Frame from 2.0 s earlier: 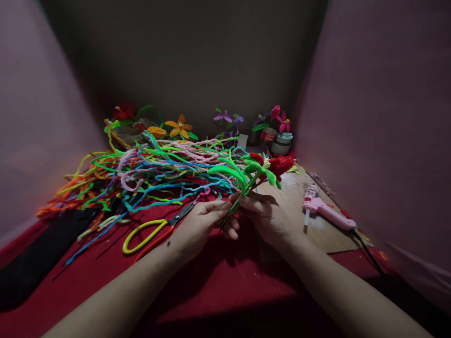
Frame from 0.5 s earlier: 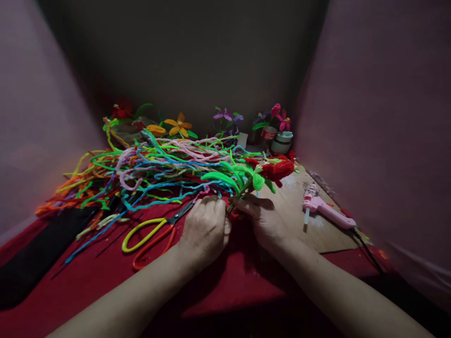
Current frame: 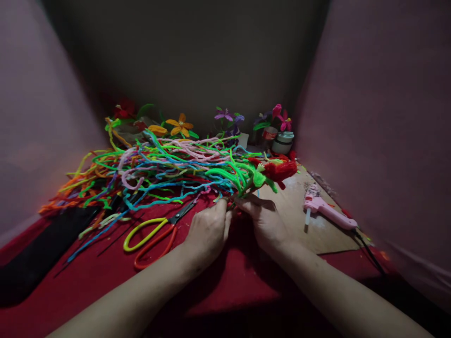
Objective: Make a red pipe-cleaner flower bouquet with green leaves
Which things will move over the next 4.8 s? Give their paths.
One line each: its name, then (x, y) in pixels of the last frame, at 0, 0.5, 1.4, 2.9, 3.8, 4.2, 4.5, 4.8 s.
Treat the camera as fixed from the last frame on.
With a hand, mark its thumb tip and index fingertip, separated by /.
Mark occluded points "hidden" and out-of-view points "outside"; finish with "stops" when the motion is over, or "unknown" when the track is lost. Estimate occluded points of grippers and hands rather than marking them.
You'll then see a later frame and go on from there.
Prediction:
red pipe-cleaner flower with green leaves: (254, 178) (254, 175) (263, 171) (249, 177) (253, 175) (253, 171) stops
left hand: (230, 212)/(229, 213) (234, 206)/(231, 219) (235, 208)/(241, 215) (233, 212)/(238, 219) (238, 216)/(239, 217) (236, 207)/(235, 221) (236, 208)/(235, 219) (236, 209)/(237, 223)
right hand: (239, 197)/(234, 200) (237, 200)/(233, 207) (238, 202)/(231, 198) (234, 201)/(229, 203) (237, 199)/(229, 197) (235, 202)/(228, 209) (238, 200)/(229, 204) (239, 201)/(229, 204)

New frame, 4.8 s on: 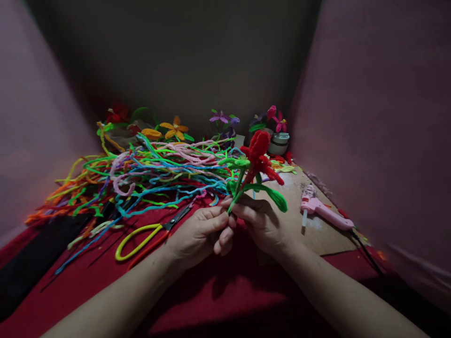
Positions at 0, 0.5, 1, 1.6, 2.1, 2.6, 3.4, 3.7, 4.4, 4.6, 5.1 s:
right hand: (235, 205)/(225, 208) (236, 203)/(220, 203) (234, 204)/(223, 209) (234, 207)/(228, 217) (232, 206)/(224, 216) (234, 210)/(226, 211) (233, 209)/(223, 215) (234, 208)/(224, 208) (232, 209)/(222, 208) (233, 209)/(230, 220) (233, 205)/(226, 202)

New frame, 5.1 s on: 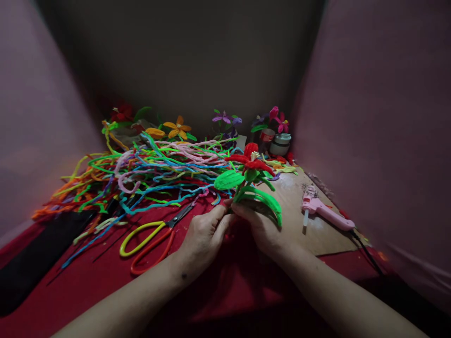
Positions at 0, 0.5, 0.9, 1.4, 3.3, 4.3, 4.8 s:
red pipe-cleaner flower with green leaves: (248, 180) (247, 180) (242, 179) (245, 178) (236, 174) (233, 171) (235, 170)
left hand: (232, 216)/(235, 221) (235, 211)/(232, 228) (230, 208)/(232, 222) (234, 211)/(237, 230) (228, 211)/(227, 232) (226, 208)/(233, 223) (225, 207)/(229, 219)
right hand: (235, 204)/(229, 200) (234, 203)/(226, 204) (235, 205)/(226, 201) (238, 205)/(227, 204) (227, 197)/(227, 215) (229, 197)/(220, 203) (228, 201)/(224, 211)

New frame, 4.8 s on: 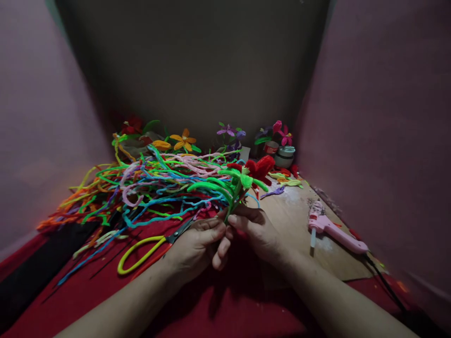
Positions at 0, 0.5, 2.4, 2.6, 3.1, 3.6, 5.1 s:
red pipe-cleaner flower with green leaves: (240, 186) (245, 187) (242, 191) (240, 191) (250, 190) (278, 189) (265, 204)
left hand: (228, 224)/(232, 239) (229, 227)/(235, 250) (225, 237)/(230, 255) (225, 239)/(228, 258) (229, 230)/(241, 241) (253, 221)/(249, 233) unknown
right hand: (231, 219)/(227, 229) (231, 221)/(224, 229) (228, 231)/(223, 234) (232, 236)/(225, 231) (239, 221)/(237, 231) (258, 212)/(257, 229) (257, 239)/(252, 229)

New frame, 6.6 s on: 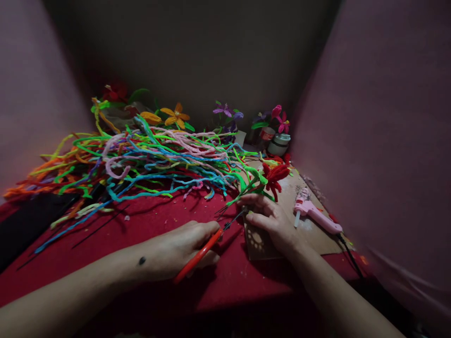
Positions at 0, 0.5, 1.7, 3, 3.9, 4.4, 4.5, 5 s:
scissors with yellow and orange handles: (210, 244) (158, 227) (155, 229) stops
small yellowish tape roll with white core: hidden (253, 224) (254, 246) (252, 246) (251, 248) (253, 244) (254, 241) (244, 245)
left hand: (220, 257)/(212, 257) (163, 222)/(171, 221) (241, 235)/(245, 244) (236, 240)/(248, 242) (235, 239)/(245, 249) (239, 227)/(242, 231) (239, 232)/(238, 236) (240, 241)/(235, 255)
right hand: (248, 217)/(242, 201) (256, 231)/(246, 200) (248, 220)/(236, 228) (240, 218)/(236, 240) (241, 223)/(234, 240) (252, 211)/(233, 220) (258, 210)/(237, 211) (248, 238)/(240, 210)

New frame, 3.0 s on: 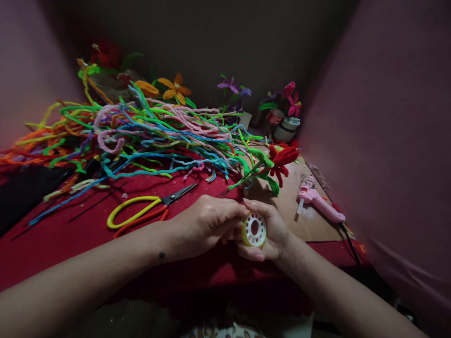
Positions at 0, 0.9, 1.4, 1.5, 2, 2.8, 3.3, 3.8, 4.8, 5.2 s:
red pipe-cleaner flower with green leaves: (264, 166) (264, 166) (264, 166) (264, 166) (264, 166) (264, 166) (264, 166) (264, 166) (283, 153) (271, 145)
small yellowish tape roll with white core: (254, 229) (254, 232) (256, 228) (258, 225) (247, 228) (244, 240) (243, 221) (250, 237) (277, 235) (277, 235)
left hand: (238, 223)/(250, 225) (237, 222)/(248, 232) (242, 210)/(245, 214) (242, 215)/(241, 219) (242, 224)/(237, 238) (232, 237)/(230, 241) (225, 224)/(223, 224) (232, 252)/(227, 253) (258, 199)/(247, 209) (251, 197)/(237, 205)
right hand: (242, 202)/(238, 223) (243, 206)/(236, 223) (256, 194)/(236, 203) (264, 194)/(240, 194) (252, 221)/(244, 193) (253, 234)/(241, 197) (241, 227)/(250, 194) (237, 249)/(259, 220) (263, 190)/(256, 189) (253, 186)/(249, 181)

